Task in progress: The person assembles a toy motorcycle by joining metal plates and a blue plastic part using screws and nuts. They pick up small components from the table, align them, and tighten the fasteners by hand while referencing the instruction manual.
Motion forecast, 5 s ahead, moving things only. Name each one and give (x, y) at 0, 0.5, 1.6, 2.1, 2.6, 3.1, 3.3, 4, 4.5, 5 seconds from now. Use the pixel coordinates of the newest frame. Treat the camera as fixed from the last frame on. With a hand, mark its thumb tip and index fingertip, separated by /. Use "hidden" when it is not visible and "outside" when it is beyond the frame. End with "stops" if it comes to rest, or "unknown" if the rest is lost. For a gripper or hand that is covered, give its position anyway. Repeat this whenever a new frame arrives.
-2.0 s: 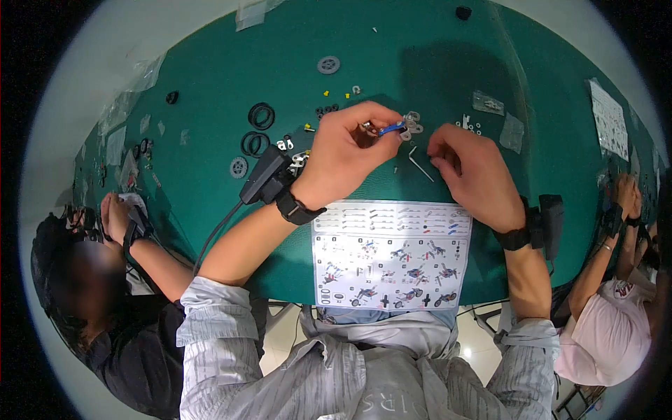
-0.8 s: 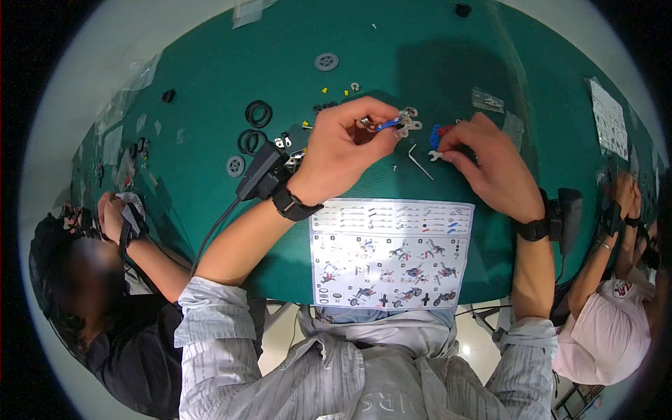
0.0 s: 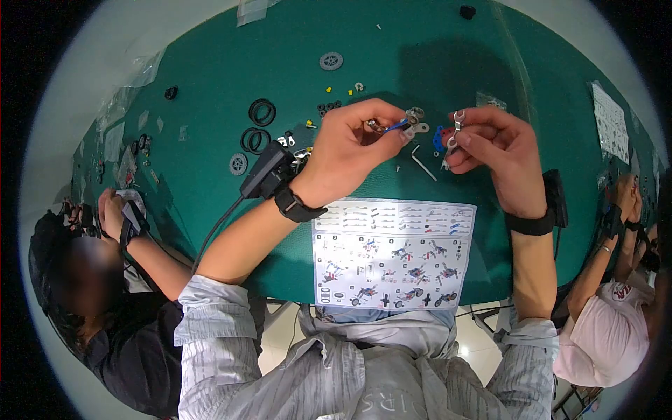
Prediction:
metal and blue toy motorcycle assembly: (399, 125) (410, 140) (405, 132) stops
small silver wrench: (457, 128) (434, 165) (486, 152) (463, 152) (448, 157) (432, 163) (429, 167) (426, 166) (427, 169) (424, 152)
left hand: (402, 138)/(407, 126) (413, 153)/(414, 146) (405, 145)/(408, 144) (406, 144)/(408, 144) (410, 146)/(410, 140) (406, 142)/(408, 136) stops
right hand: (463, 134)/(453, 118) (456, 145)/(454, 144) (484, 133)/(475, 131) (457, 155)/(458, 146) (457, 148)/(453, 140) (453, 162)/(445, 153) (452, 169)/(447, 159) (455, 163)/(456, 154) (455, 166)/(454, 158) (452, 157)/(451, 148)

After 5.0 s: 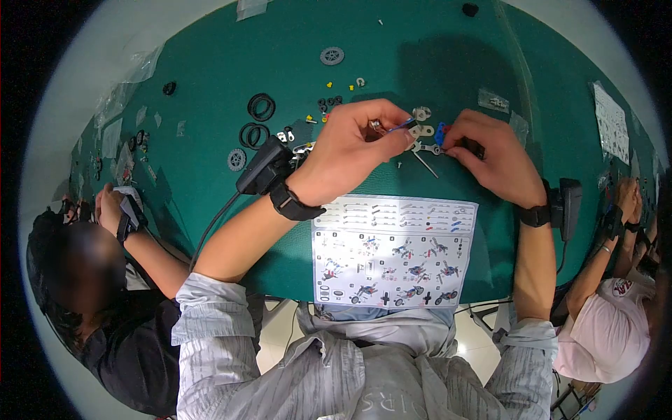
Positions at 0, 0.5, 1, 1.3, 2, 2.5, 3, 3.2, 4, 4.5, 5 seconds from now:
L-shaped hex key: (423, 162) (423, 162) (423, 162) (423, 162) (423, 162) (423, 162) (423, 163) (418, 166) (404, 159) stops
right hand: (455, 154)/(454, 145) (456, 155)/(456, 146) (457, 154)/(454, 145) (453, 153)/(451, 143) (448, 157)/(447, 146) (454, 154)/(448, 146) (442, 178)/(448, 169) (434, 186)/(436, 173) (451, 157)/(447, 149) (451, 155)/(447, 147) (445, 159)/(442, 150)

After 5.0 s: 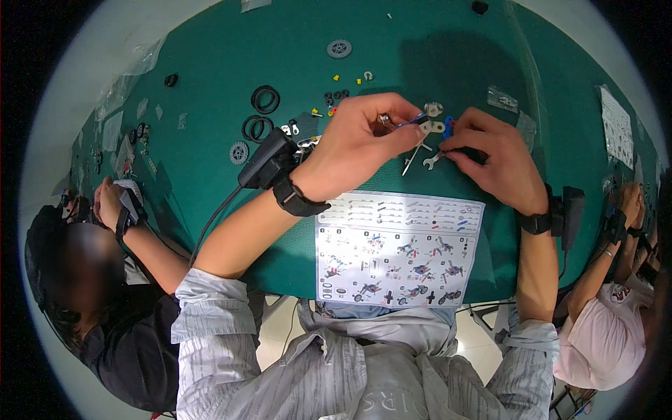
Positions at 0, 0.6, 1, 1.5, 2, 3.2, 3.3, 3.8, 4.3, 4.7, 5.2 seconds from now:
small silver wrench: (437, 159) (439, 163) (438, 166) (440, 167) (440, 166) (440, 167) (441, 167) (439, 165) (438, 170) (453, 146) (467, 157)
right hand: (454, 157)/(451, 148) (456, 157)/(450, 148) (452, 161)/(449, 152) (457, 163)/(448, 154) (451, 169)/(454, 147) (450, 168)/(451, 154) (451, 169)/(451, 151) (460, 160)/(457, 150) (463, 167)/(465, 156) (481, 156)/(472, 145) (475, 149)/(477, 148)

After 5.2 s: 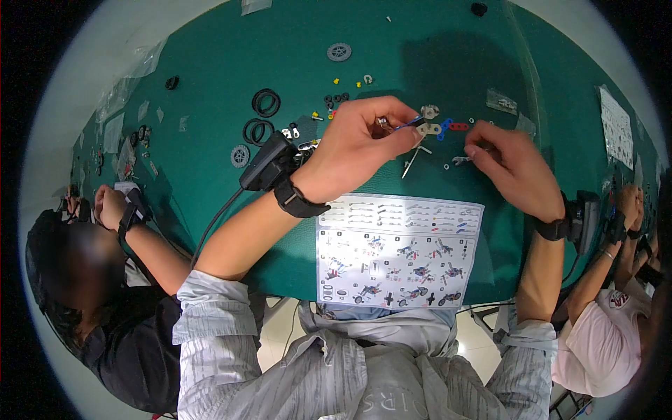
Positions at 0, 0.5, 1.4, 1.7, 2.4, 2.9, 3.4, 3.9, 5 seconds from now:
small silver wrench: (466, 160) (463, 158) (459, 163) (464, 161) (462, 166) (462, 165) (462, 163) (459, 172) (457, 173)
right hand: (475, 152)/(477, 151) (467, 149)/(469, 150) (461, 160)/(472, 150) (463, 171)/(477, 158) (471, 177)/(472, 165) (471, 169)/(474, 163) (471, 166)/(473, 162) (468, 175)/(472, 171) (456, 178)/(455, 167)

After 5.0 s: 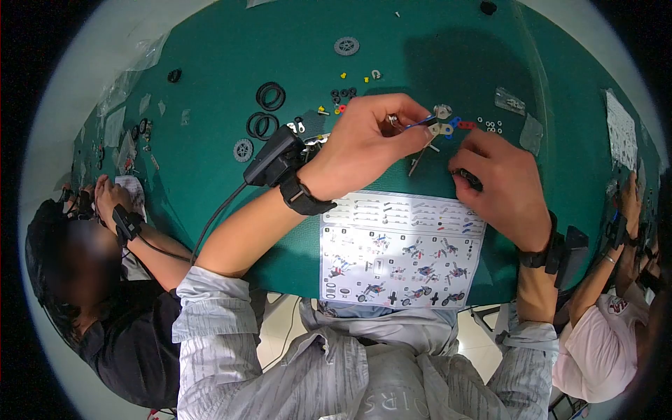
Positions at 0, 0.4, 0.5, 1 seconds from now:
right hand: (465, 178)/(464, 167) (469, 180)/(465, 173) (473, 177)/(468, 170) (479, 184)/(468, 177)

